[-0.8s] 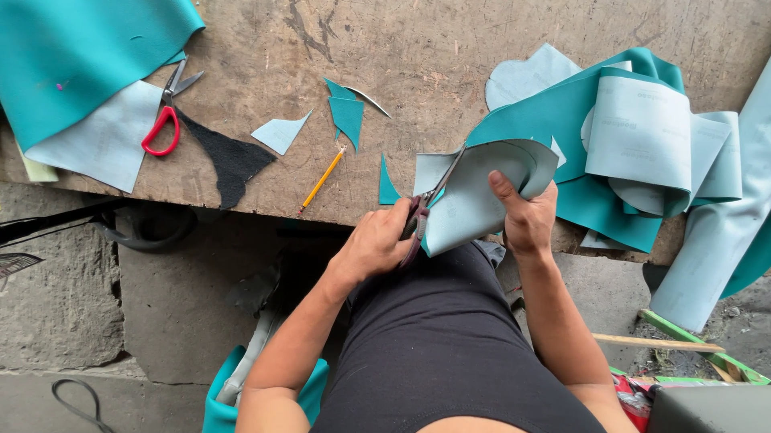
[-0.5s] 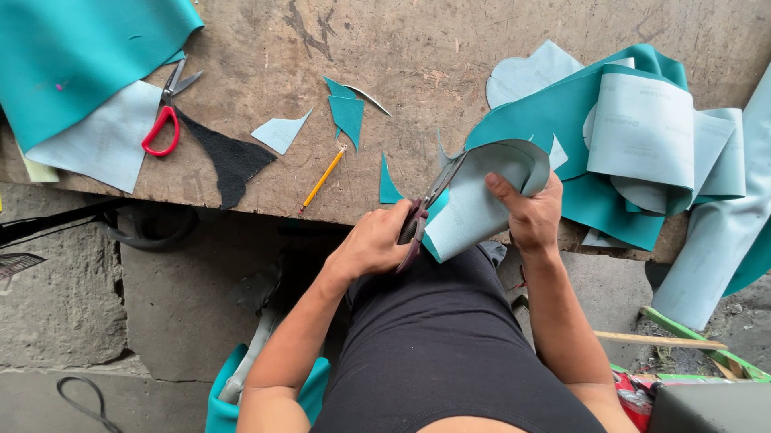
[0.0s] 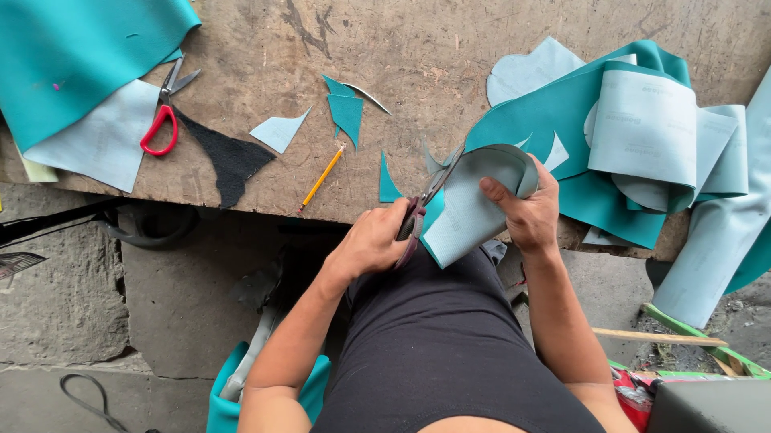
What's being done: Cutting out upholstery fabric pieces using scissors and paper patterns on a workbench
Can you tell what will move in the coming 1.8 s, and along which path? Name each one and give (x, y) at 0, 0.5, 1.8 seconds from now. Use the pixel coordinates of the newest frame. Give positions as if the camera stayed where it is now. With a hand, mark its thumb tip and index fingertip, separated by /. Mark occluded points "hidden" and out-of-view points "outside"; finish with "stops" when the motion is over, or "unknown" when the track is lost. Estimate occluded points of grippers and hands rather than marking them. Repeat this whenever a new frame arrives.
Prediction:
left hand: (418, 238)/(407, 219) (417, 247)/(408, 224) (396, 244)/(388, 227)
right hand: (480, 173)/(495, 163) (472, 177)/(491, 167) (499, 163)/(495, 176)

